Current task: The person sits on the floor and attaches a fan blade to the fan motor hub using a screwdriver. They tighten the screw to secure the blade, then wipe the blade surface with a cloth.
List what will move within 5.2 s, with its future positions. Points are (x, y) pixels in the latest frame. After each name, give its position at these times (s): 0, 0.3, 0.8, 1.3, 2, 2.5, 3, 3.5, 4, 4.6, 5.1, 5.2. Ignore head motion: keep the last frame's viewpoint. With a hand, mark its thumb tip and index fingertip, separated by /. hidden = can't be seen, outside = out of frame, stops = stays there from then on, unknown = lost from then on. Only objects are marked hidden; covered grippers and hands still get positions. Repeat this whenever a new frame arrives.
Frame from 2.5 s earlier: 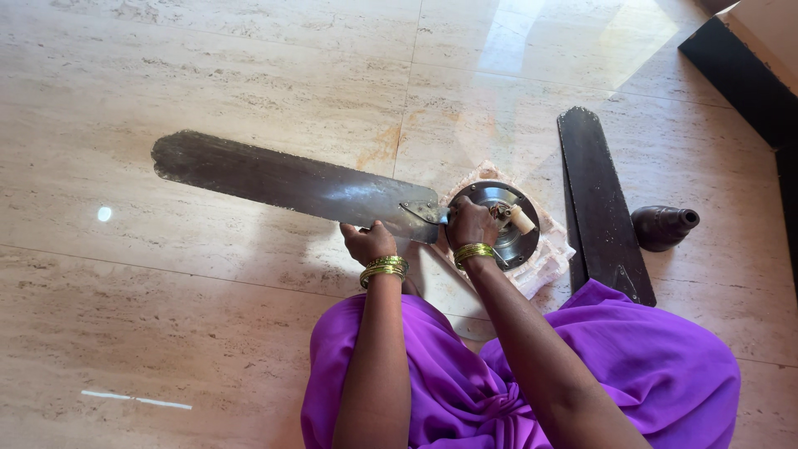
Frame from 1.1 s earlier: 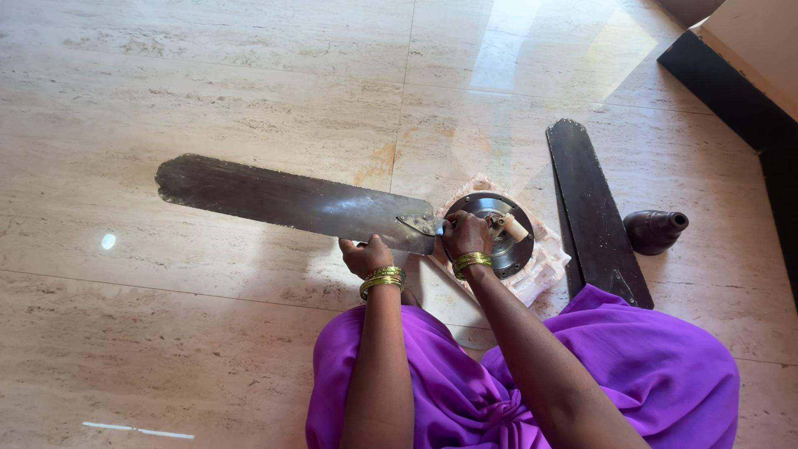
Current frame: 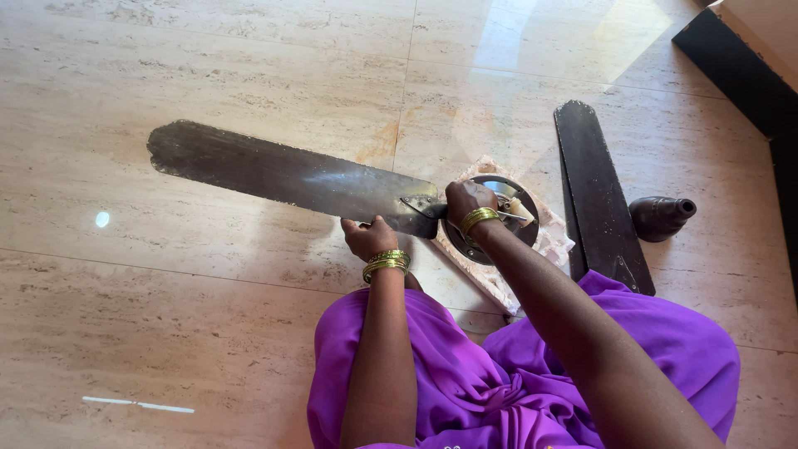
dark brown fan blade: (294, 176) (295, 180) (292, 175) (293, 173) (296, 177) (285, 184) (287, 184) (290, 183) (283, 181) (289, 185) (279, 178) (272, 178)
black-handled screwdriver: (504, 213) (503, 207) (502, 204) (504, 201) (564, 253) (612, 293) hidden hidden hidden hidden hidden hidden
left hand: (376, 217)/(355, 213) (376, 217)/(356, 214) (376, 217)/(353, 214) (375, 215)/(348, 215) (376, 216)/(350, 213) (364, 219)/(339, 212) (361, 219)/(336, 218) (358, 216)/(337, 215) (348, 215)/(323, 217) stops
right hand: (447, 206)/(459, 205) (447, 205)/(457, 201) (454, 201)/(457, 206) (456, 201)/(456, 204) (498, 213)/(498, 208) (556, 284)/(549, 281) (531, 296)/(525, 290) (521, 299)/(524, 289) (525, 283)/(522, 282) (518, 269)/(520, 267) stops

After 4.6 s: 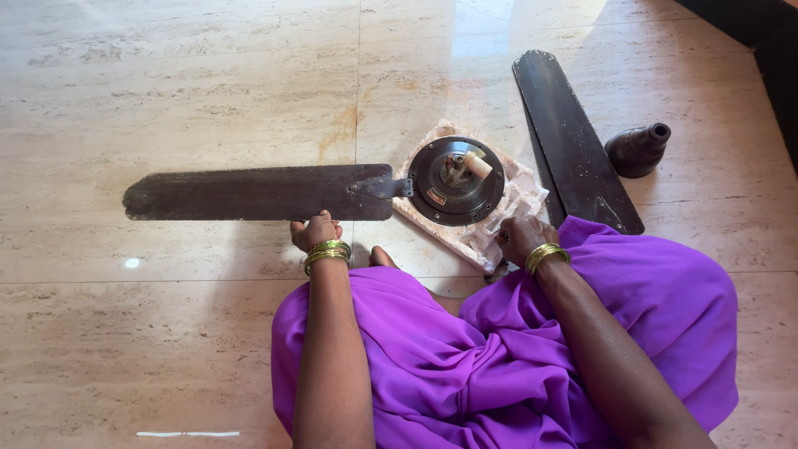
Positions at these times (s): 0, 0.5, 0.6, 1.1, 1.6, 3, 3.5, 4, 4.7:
dark brown fan blade: (262, 193) (249, 189) (244, 190) (264, 196) (296, 174) (352, 134) (361, 123) (365, 121) (372, 117)
black-handled screwdriver: hidden hidden hidden hidden hidden (567, 221) (551, 235) (548, 218) (548, 218)
left hand: (324, 215)/(307, 214) (321, 212)/(306, 214) (321, 213)/(305, 215) (320, 213)/(297, 220) (327, 199)/(319, 206) (381, 193)/(352, 173) (393, 190)/(362, 166) (397, 185)/(367, 160) (401, 186)/(372, 159)
right hand: (499, 239)/(503, 237) (501, 241)/(504, 238) (501, 241)/(504, 237) (498, 240)/(501, 237) (490, 218)/(498, 219) (569, 193)/(572, 178) (552, 204)/(568, 200) (532, 277)/(541, 279) (488, 281)/(500, 290)

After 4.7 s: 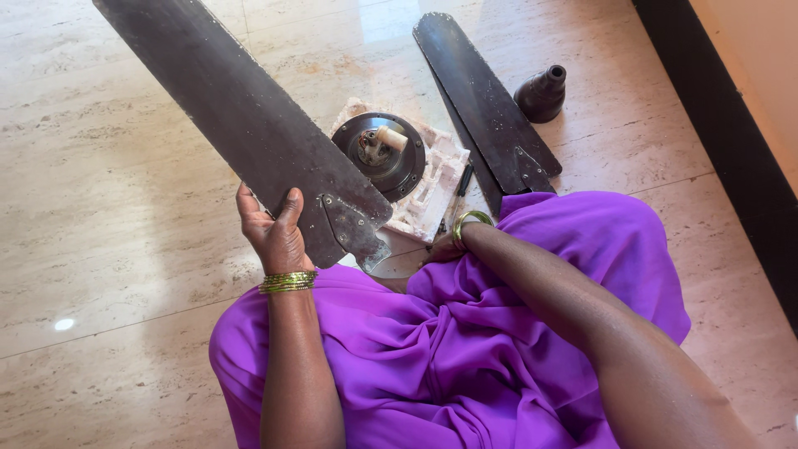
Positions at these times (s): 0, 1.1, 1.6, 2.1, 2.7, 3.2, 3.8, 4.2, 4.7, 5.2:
dark brown fan blade: (247, 120) (243, 126) (290, 135) (421, 170) (439, 216) (431, 225) (423, 242) (422, 238) (419, 234) (426, 235)
small brown cloth: hidden hidden (481, 166) (506, 206) (434, 202) (419, 203) (427, 153) (432, 113) (451, 118) (432, 165)
left hand: (299, 188)/(261, 165) (298, 194)/(259, 174) (318, 197)/(288, 174) (403, 224)/(392, 193) (423, 248)/(421, 220) (418, 256)/(400, 228) (409, 275)/(385, 250) (404, 276)/(384, 257) (401, 272)/(385, 253) (388, 235)/(391, 236)
right hand: (425, 262)/(440, 267) (426, 258)/(443, 256) (486, 172)/(485, 162) (514, 202)/(525, 179) (444, 225)/(445, 207) (416, 250)/(411, 210) (409, 186)/(421, 154) (412, 136)/(428, 113) (424, 138)/(445, 117) (411, 201)/(424, 166)

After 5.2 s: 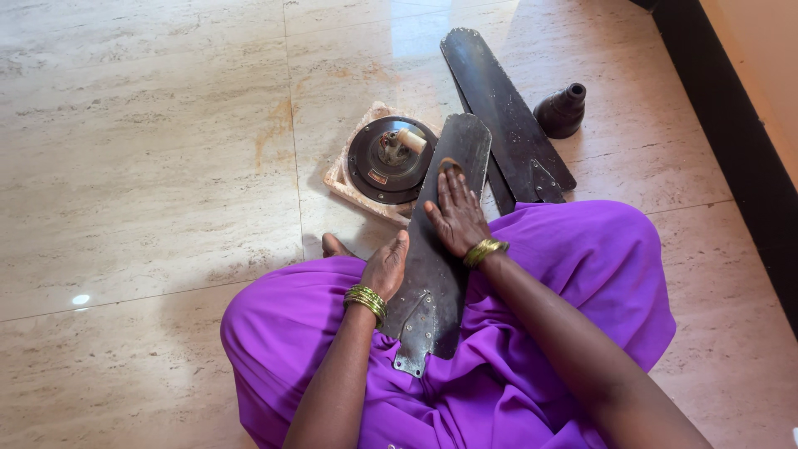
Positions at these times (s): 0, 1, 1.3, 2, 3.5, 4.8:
small brown cloth: (450, 171) (449, 217) (474, 175) (465, 119) (435, 194) (467, 178)
left hand: (403, 233)/(406, 236) (383, 223)/(393, 236) (406, 249)/(396, 249) (405, 248)/(393, 247) (379, 219)/(406, 245) (410, 248)/(404, 262)
right hand: (427, 204)/(442, 172) (416, 262)/(443, 224) (434, 195)/(465, 176) (444, 138)/(458, 120) (419, 240)/(430, 199) (429, 206)/(458, 179)

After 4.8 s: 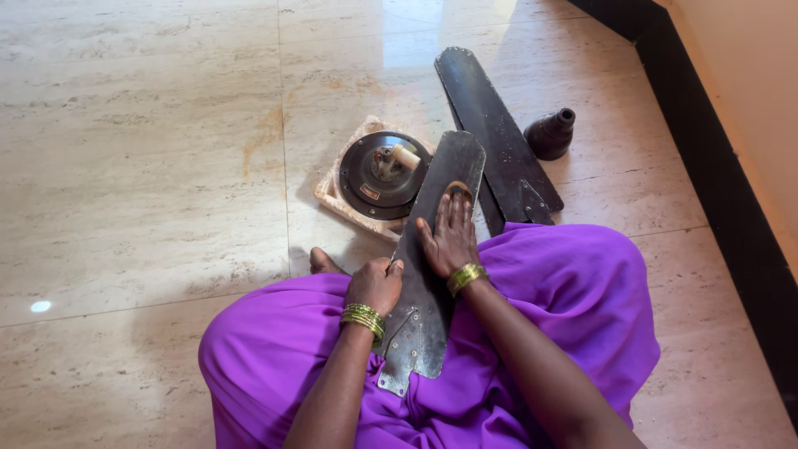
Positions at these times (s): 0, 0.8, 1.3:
small brown cloth: (459, 195) (441, 160) (469, 131)
right hand: (420, 220)/(449, 195) (417, 188)/(433, 162) (440, 144)/(460, 130)

